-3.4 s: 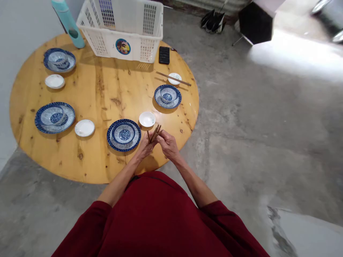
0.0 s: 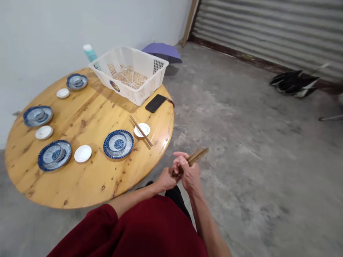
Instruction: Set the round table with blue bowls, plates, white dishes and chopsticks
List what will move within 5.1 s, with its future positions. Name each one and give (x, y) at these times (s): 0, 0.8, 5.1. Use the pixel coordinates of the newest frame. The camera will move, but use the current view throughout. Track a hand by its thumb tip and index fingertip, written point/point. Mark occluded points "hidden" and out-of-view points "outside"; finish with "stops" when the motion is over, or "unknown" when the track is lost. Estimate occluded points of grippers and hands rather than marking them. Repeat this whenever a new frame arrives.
bundle of wooden chopsticks: (191, 161) (136, 150) (142, 73)
right hand: (180, 155)/(175, 155) (147, 144)/(150, 147) (141, 74)/(141, 76)

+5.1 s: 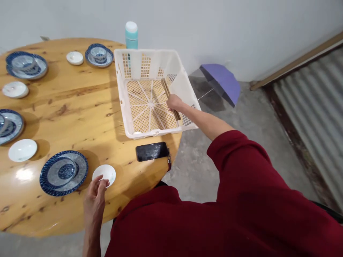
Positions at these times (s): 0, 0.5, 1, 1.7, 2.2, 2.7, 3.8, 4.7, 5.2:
bundle of wooden chopsticks: (171, 100) (171, 111) (171, 110) (173, 111) (174, 111) hidden (164, 117) stops
left hand: (104, 179)/(104, 177) (126, 173)/(124, 172) (127, 173)/(125, 172) (128, 174)/(126, 173) (128, 175)/(126, 174) (131, 187)/(132, 184) outside outside outside
right hand: (167, 103)/(166, 104) (168, 114)/(169, 113) (171, 115)/(170, 112) (173, 114)/(173, 113) (173, 115)/(174, 115) (154, 114)/(150, 109) (110, 205)/(114, 201) outside/(12, 241) outside/(2, 204)

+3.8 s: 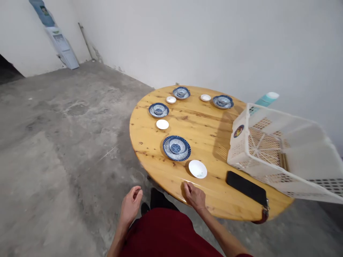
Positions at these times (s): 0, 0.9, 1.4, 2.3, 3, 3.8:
left hand: (141, 191)/(142, 190) (117, 145)/(119, 148) (113, 123)/(116, 127) (120, 98)/(121, 103) (137, 91)/(138, 95) (147, 78)/(147, 82)
right hand: (185, 185)/(185, 186) (136, 145)/(136, 151) (136, 129)/(136, 133) (144, 123)/(143, 128) (146, 105)/(143, 109) (156, 94)/(153, 97)

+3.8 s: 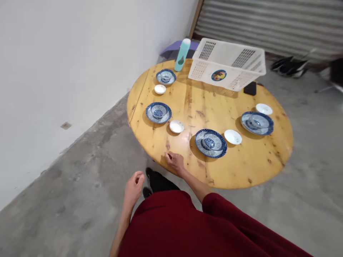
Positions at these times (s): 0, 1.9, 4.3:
blue patterned bowl: (166, 76) (166, 75) (157, 114)
left hand: (143, 176)/(143, 174) (163, 71)/(162, 76) unknown

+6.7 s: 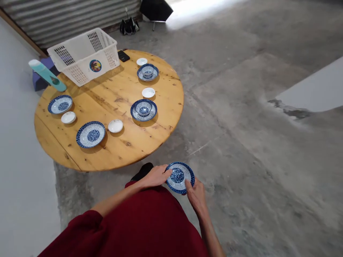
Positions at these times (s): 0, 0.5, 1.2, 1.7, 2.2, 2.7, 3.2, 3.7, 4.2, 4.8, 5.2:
blue patterned bowl: (178, 177) (176, 133) (146, 103) (144, 108) (142, 109) (141, 109) (154, 110) (196, 96) (213, 82) (181, 62) (160, 58)
left hand: (172, 170)/(171, 176) (167, 130)/(168, 135) (138, 106)/(140, 110) (137, 110)/(133, 111) (136, 110)/(131, 113) (137, 108)/(138, 113) (148, 111)/(146, 114) (192, 94)/(189, 98) (210, 79)/(205, 85) (176, 62)/(176, 69) (155, 63)/(154, 69)
right hand: (185, 179)/(183, 177) (182, 132)/(181, 135) (152, 99)/(155, 102) (149, 103)/(148, 103) (147, 103)/(146, 104) (145, 107)/(143, 107) (158, 107)/(155, 109) (202, 93)/(198, 97) (217, 80)/(213, 84) (184, 59)/(181, 63) (162, 53)/(161, 57)

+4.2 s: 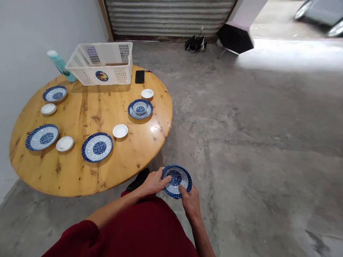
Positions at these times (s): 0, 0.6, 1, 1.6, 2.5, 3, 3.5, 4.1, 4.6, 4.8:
blue patterned bowl: (176, 181) (169, 127) (151, 108) (140, 106) (139, 106) (138, 109) (151, 106) (170, 97) (181, 98) (182, 90)
left hand: (170, 177)/(169, 175) (160, 125)/(161, 129) (142, 111)/(142, 114) (134, 108)/(135, 112) (134, 106)/(129, 109) (134, 109)/(133, 112) (148, 106)/(140, 111) (167, 97)/(160, 97) (178, 100)/(172, 99) (180, 91)/(173, 91)
right hand: (181, 184)/(179, 181) (171, 127)/(170, 128) (155, 105)/(154, 107) (145, 101)/(143, 104) (143, 103)/(143, 102) (142, 106)/(138, 105) (156, 102)/(148, 102) (175, 94)/(169, 96) (186, 96)/(181, 98) (187, 88)/(182, 91)

